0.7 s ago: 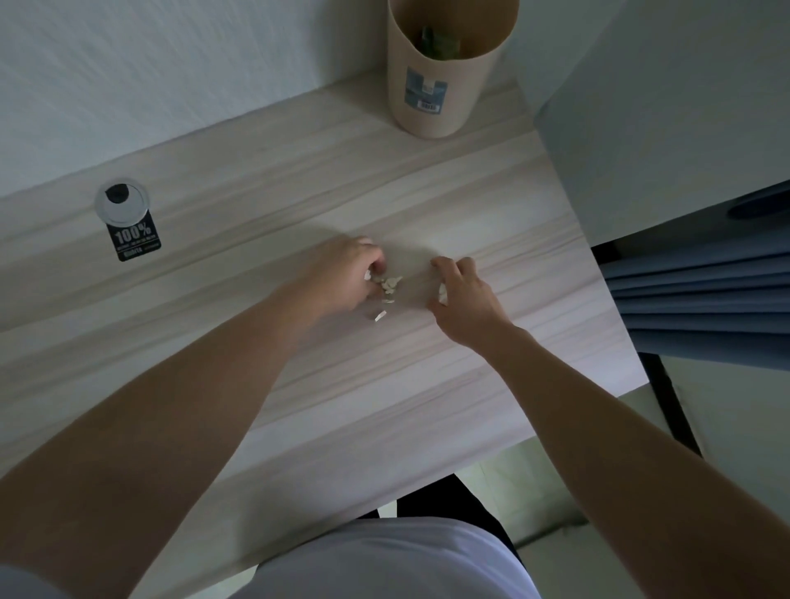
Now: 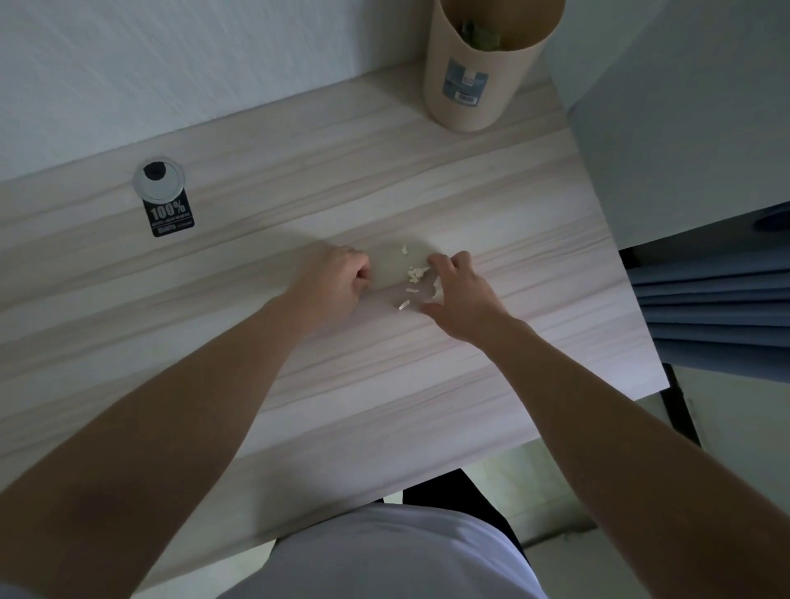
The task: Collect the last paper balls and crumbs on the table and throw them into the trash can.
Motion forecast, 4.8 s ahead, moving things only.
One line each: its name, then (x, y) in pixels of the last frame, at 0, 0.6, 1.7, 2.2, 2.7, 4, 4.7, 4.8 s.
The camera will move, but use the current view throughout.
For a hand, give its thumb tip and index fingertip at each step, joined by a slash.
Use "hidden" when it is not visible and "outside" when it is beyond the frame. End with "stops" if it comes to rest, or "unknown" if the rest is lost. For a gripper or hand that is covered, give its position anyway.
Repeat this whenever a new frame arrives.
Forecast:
white paper ball: (438, 287) hidden (448, 282) (469, 283) (485, 297) outside outside outside
left hand: (361, 285)/(360, 282) (353, 279)/(346, 275) (404, 251)/(405, 247) (395, 265)/(410, 259) (368, 260)/(385, 256) outside/(371, 14) outside outside
right hand: (417, 305)/(431, 262) (397, 300)/(413, 267) (440, 278)/(443, 277) (466, 281)/(463, 280) (485, 300)/(482, 296) outside outside outside

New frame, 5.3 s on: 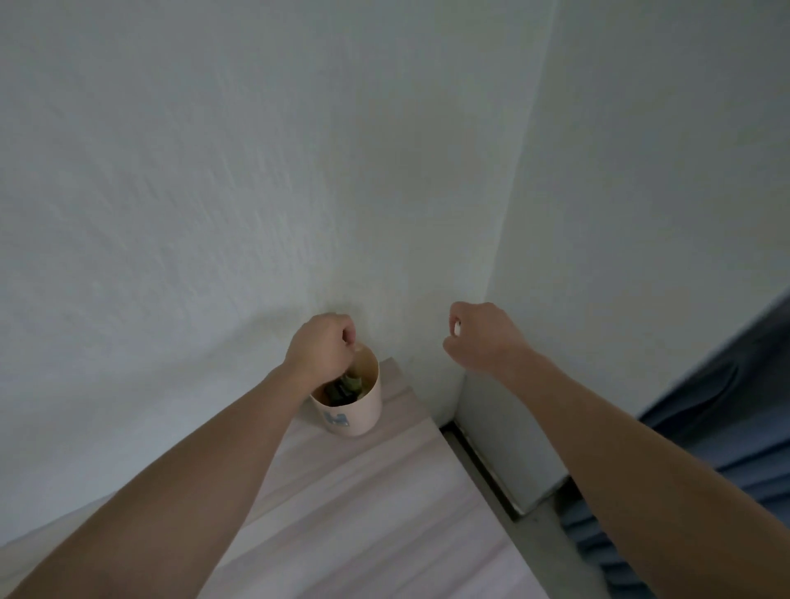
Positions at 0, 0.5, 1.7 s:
white paper ball: (457, 329) (456, 338) (321, 333)
left hand: (342, 348)/(350, 348) (361, 339)/(351, 313) (171, 389)/(159, 357)
right hand: (455, 337)/(454, 333) (452, 347)/(453, 344) (321, 340)/(323, 339)

